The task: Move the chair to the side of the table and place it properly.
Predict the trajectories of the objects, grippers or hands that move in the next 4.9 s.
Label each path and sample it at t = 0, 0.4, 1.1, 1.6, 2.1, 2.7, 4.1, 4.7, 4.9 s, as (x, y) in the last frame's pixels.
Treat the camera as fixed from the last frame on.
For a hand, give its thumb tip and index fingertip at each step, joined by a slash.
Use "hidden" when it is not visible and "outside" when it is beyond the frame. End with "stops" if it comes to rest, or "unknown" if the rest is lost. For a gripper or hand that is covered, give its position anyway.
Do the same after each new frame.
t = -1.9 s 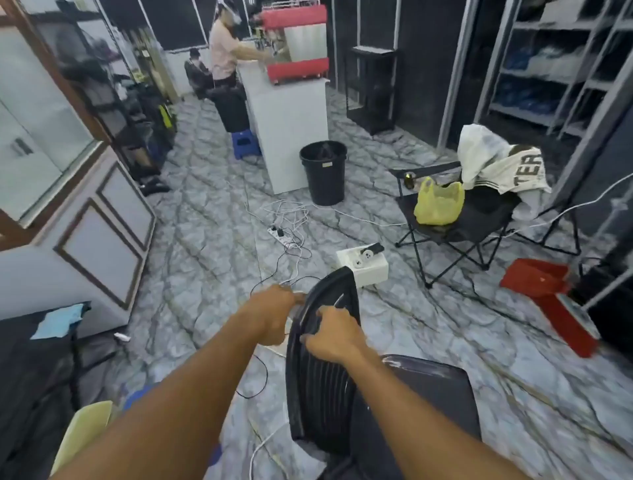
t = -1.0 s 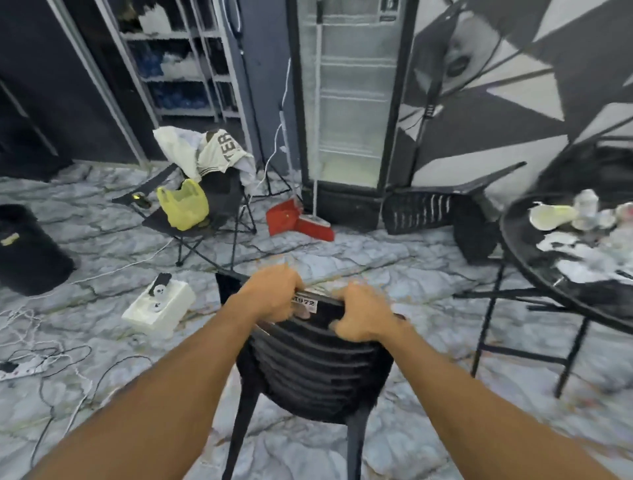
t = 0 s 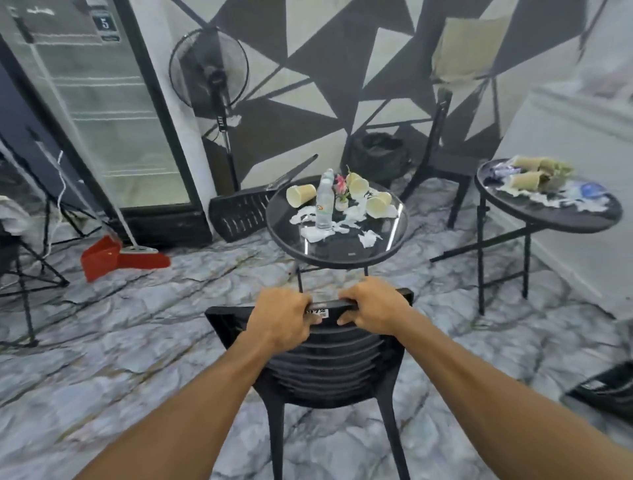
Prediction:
black plastic chair: (321, 366) (351, 335) (387, 348) (390, 340) (394, 342) (396, 332) stops
left hand: (323, 311)/(304, 309) (366, 351)/(368, 338) (443, 352)/(436, 350) (438, 356)/(444, 347) (496, 333)/(461, 342) (514, 257)/(504, 244) (429, 146)/(423, 147) (361, 129)/(354, 129) (341, 134)/(336, 136)
right hand: (338, 319)/(348, 310) (410, 323)/(415, 323) (471, 339)/(468, 341) (481, 327)/(479, 331) (488, 348)/(473, 333) (537, 262)/(530, 259) (440, 143)/(433, 142) (367, 122)/(360, 123) (346, 127)/(338, 129)

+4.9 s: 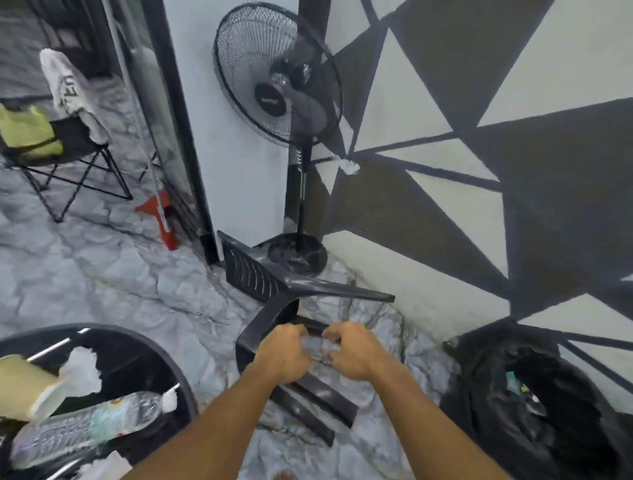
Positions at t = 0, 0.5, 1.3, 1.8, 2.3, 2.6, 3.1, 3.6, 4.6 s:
black plastic chair: (277, 312) (277, 312) (282, 310) (273, 286) (272, 285) (304, 313) (344, 326) (359, 292) (335, 278)
left hand: (307, 352)/(307, 340) (281, 311)/(273, 303) (278, 319)/(268, 311) (272, 301)/(260, 291) (288, 340)/(275, 323) (293, 382)/(285, 366) (359, 286)/(340, 276) (407, 233)/(385, 239) (365, 241)/(360, 264)
right hand: (328, 351)/(323, 333) (301, 295)/(292, 287) (286, 309)/(274, 303) (280, 293)/(272, 282) (307, 332)/(289, 312) (313, 347)/(292, 325) (368, 264)/(343, 265) (374, 234)/(358, 238) (352, 236)/(349, 253)

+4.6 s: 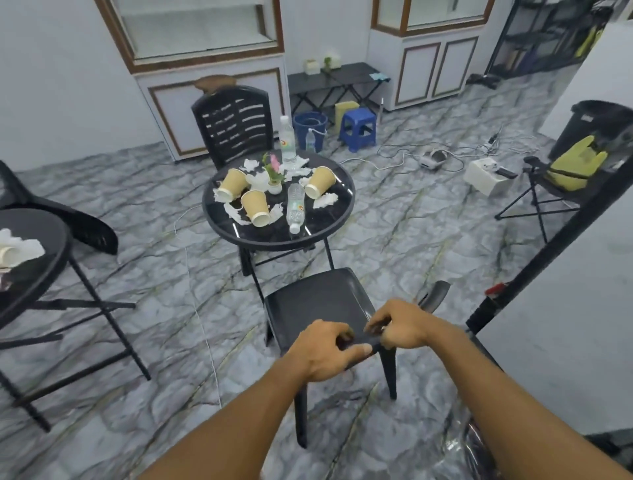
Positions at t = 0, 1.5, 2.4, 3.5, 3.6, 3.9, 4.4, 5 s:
black plastic chair: (69, 220) (69, 220) (69, 220) (69, 220) (69, 220) (32, 232) (4, 217) outside
left hand: (369, 344)/(349, 348) (85, 174)/(84, 168) (54, 122)/(52, 121) (27, 178)/(27, 181) (38, 186)/(42, 190) (64, 203)/(62, 210) (23, 184)/(21, 187) outside
right hand: (389, 342)/(366, 338) (116, 162)/(109, 162) (80, 111)/(74, 114) (26, 167)/(27, 175) (32, 178)/(34, 186) (60, 199)/(54, 211) (23, 183)/(21, 187) outside

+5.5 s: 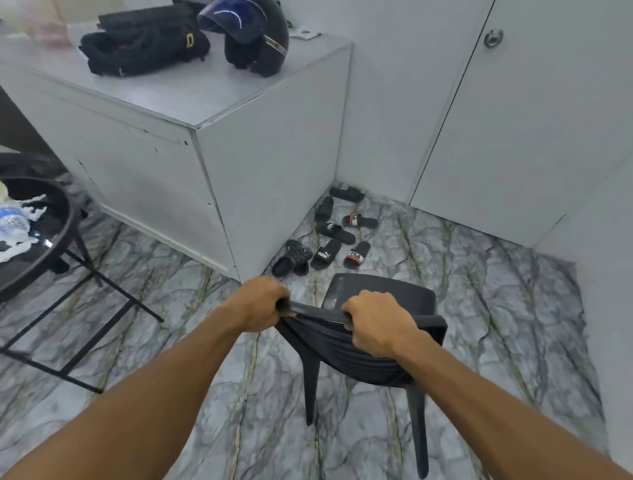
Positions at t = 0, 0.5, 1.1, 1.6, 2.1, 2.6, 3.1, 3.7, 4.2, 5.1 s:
black plastic chair: (368, 336) (185, 366) (91, 356) (110, 344) (119, 348) outside stops
left hand: (280, 307)/(277, 310) (64, 335)/(30, 343) outside (16, 365)/(20, 369) (28, 372)/(30, 378) outside outside outside outside outside
right hand: (353, 322)/(355, 325) (150, 301)/(154, 296) (97, 311)/(92, 317) (107, 291)/(111, 291) (114, 304)/(115, 308) outside outside outside outside outside

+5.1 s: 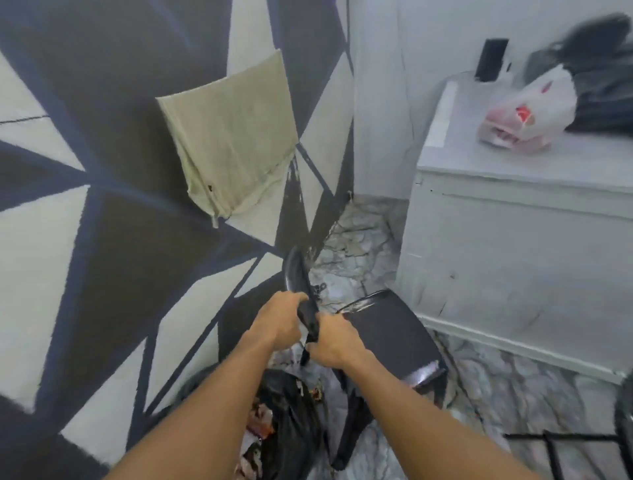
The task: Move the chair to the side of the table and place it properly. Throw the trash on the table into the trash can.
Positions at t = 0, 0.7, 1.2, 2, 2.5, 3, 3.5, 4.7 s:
black plastic chair: (361, 341) (399, 378) (455, 422) outside (478, 474) (454, 454) (477, 448) (452, 429)
left hand: (288, 325)/(304, 304) (421, 334)/(407, 326) (518, 382)/(503, 362) (462, 421)/(463, 422) (457, 393)/(454, 396) (398, 360)/(401, 369) (437, 347)/(433, 354) outside
right hand: (311, 344)/(316, 332) (438, 360)/(450, 364) (539, 415)/(554, 418) outside (470, 458)/(480, 472) (397, 465)/(407, 462) (446, 443)/(447, 446) outside

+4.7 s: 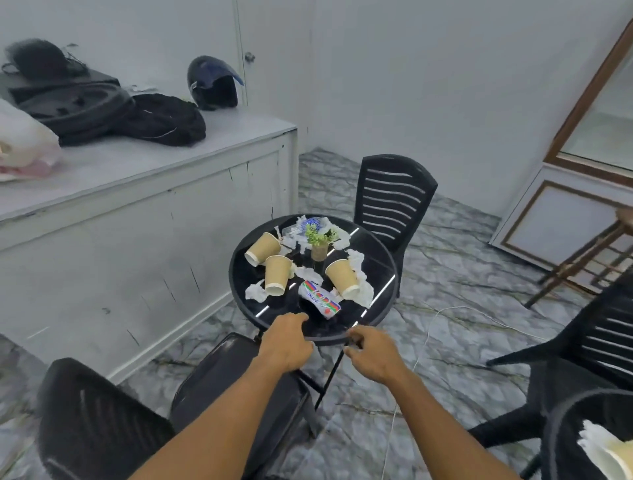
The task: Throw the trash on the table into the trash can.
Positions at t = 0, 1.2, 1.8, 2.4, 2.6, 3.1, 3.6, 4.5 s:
crushed colorful drink can: (319, 299) (323, 294) (260, 299) outside outside outside hidden hidden
brown paper cup: (343, 278) (343, 277) (282, 275) outside outside outside hidden hidden
left hand: (311, 341)/(306, 313) (344, 310)/(318, 275) (290, 307)/(238, 280) outside outside outside outside (288, 258)/(272, 249)
right hand: (344, 350)/(344, 339) (352, 289)/(333, 259) (292, 290)/(274, 266) outside outside outside outside (285, 243)/(276, 232)

